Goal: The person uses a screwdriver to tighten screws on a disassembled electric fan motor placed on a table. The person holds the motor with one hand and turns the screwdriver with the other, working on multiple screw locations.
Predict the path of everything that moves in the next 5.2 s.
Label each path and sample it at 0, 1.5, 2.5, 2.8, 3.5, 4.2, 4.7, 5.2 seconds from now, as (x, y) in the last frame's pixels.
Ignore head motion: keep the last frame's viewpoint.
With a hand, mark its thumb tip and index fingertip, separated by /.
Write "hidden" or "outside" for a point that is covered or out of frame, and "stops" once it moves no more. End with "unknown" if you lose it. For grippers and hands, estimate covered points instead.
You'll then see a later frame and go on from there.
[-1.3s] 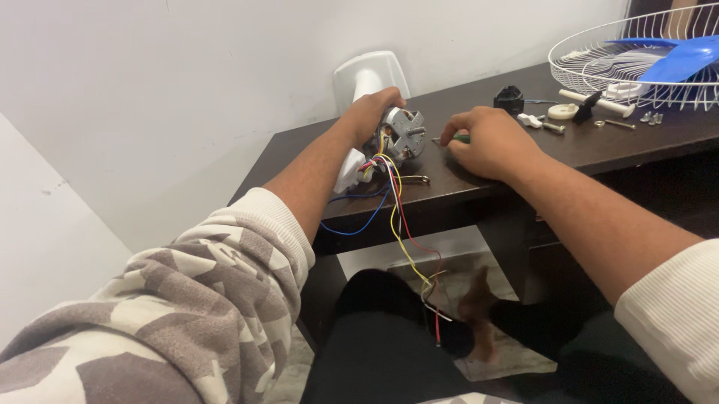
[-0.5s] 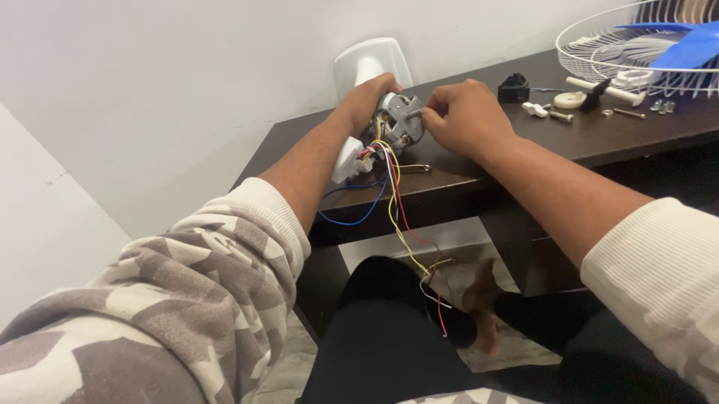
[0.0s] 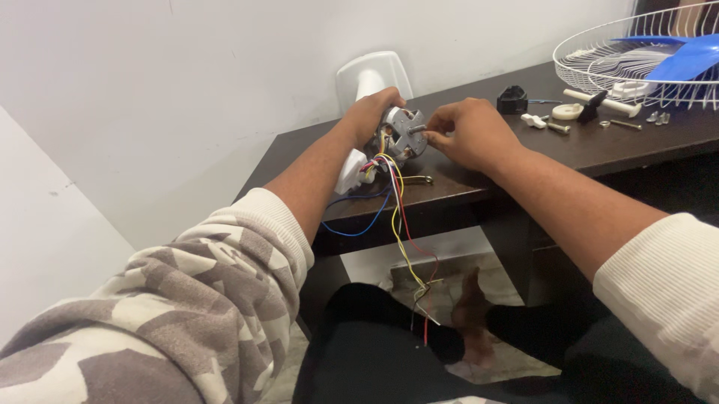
green-handled screwdriver: hidden (459, 112) (462, 128) (461, 130) (462, 127) (460, 128) (462, 134) (470, 116)
left hand: (396, 96)/(404, 110) (395, 98)/(404, 110) (398, 100)/(408, 114) (401, 121)/(408, 105) (396, 100)/(405, 111) (396, 103)/(405, 113) (396, 110)/(404, 108) (393, 122)/(401, 106)
right hand: (425, 138)/(434, 131) (463, 112)/(465, 117) (465, 117)/(468, 128) (464, 118)/(467, 128) (466, 116)/(470, 127) (463, 118)/(470, 126) (442, 138)/(451, 135) (474, 86)/(480, 116)

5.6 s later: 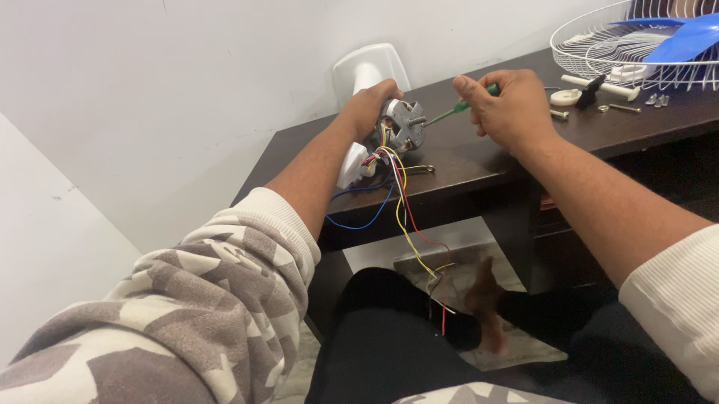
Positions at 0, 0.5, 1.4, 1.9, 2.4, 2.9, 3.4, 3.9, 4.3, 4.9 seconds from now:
green-handled screwdriver: (460, 108) (458, 106) (457, 108) (458, 107) (457, 108) (458, 109) (455, 114) (456, 131) (453, 158) (453, 158)
left hand: (389, 108)/(397, 96) (388, 114)/(397, 96) (389, 104)/(397, 98) (388, 110)/(396, 98) (390, 107)/(398, 98) (388, 107)/(395, 100) (388, 102)/(394, 103) (392, 104)/(399, 100) (394, 103)/(403, 97) (402, 92)/(408, 100)
right hand: (456, 79)/(467, 108) (457, 81)/(466, 104) (455, 86)/(467, 107) (457, 86)/(469, 103) (451, 93)/(465, 103) (448, 104)/(462, 107) (450, 111)/(470, 109) (461, 133)/(444, 129) (446, 129)/(445, 127) (434, 124)/(445, 121)

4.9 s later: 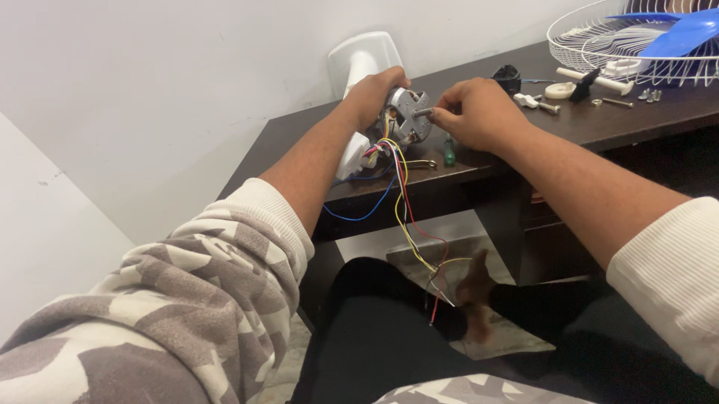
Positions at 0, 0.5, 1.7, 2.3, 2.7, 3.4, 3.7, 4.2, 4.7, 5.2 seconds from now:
grey fan motor with wires and white stand: (407, 117) (407, 118) (391, 114) (392, 120) (393, 117) (395, 124) stops
green-handled screwdriver: (448, 150) (448, 150) (445, 114) (454, 109) (458, 109) (454, 112) stops
left hand: (400, 85)/(406, 93) (400, 87)/(405, 93) (382, 80)/(390, 92) (402, 86)/(404, 100) (421, 77)/(402, 82) (425, 107)/(420, 102) (407, 92)/(413, 92) (403, 100)/(409, 101) stops
right hand: (432, 117)/(443, 114) (434, 120)/(441, 114) (456, 116)/(463, 116) (454, 105)/(460, 110) (456, 103)/(460, 111) (459, 106)/(455, 113) (460, 105)/(457, 111) (458, 108)/(459, 115) (459, 101)/(455, 114) (449, 115)/(446, 116)

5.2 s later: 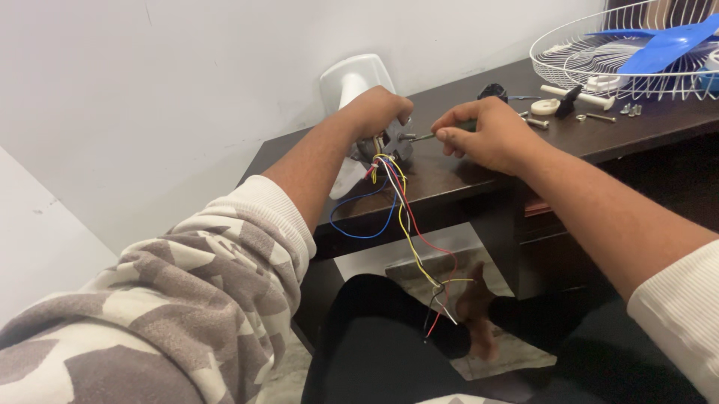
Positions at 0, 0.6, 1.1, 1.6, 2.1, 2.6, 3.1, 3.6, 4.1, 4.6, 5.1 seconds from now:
right hand: (440, 134)/(437, 134) (432, 153)/(437, 141) (440, 132)/(446, 134) (440, 121)/(447, 133) (436, 143)/(441, 140) (433, 141)/(439, 132) (437, 133)/(449, 140) (439, 123)/(451, 140) (433, 141)/(445, 134) (437, 137)/(445, 133) (441, 122)/(449, 133)

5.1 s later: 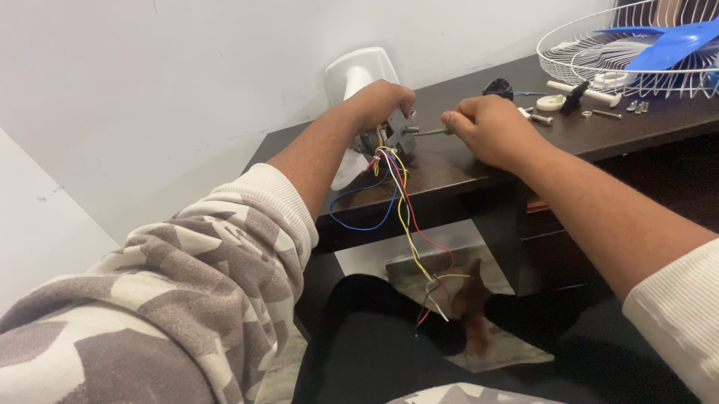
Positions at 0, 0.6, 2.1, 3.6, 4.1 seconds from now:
right hand: (446, 117)/(455, 128) (446, 113)/(450, 120) (437, 137)/(447, 124) (444, 131)/(450, 125) (442, 127)/(450, 122)

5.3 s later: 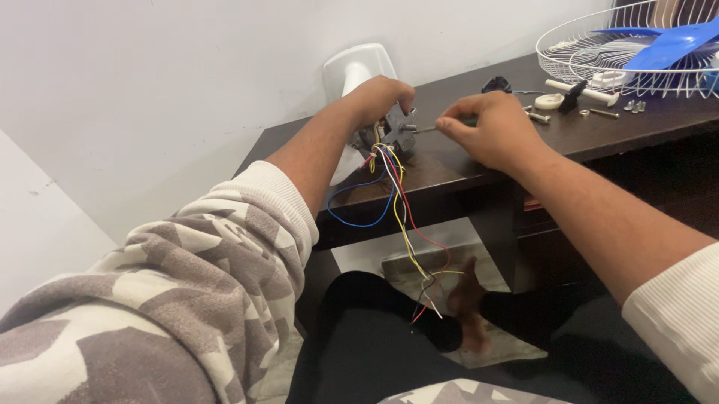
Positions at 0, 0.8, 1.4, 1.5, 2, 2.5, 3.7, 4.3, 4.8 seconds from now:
right hand: (442, 124)/(449, 121) (420, 125)/(428, 124) (419, 125)/(429, 128) (419, 128)/(426, 122) (421, 121)/(427, 124) (426, 135)/(428, 125) stops

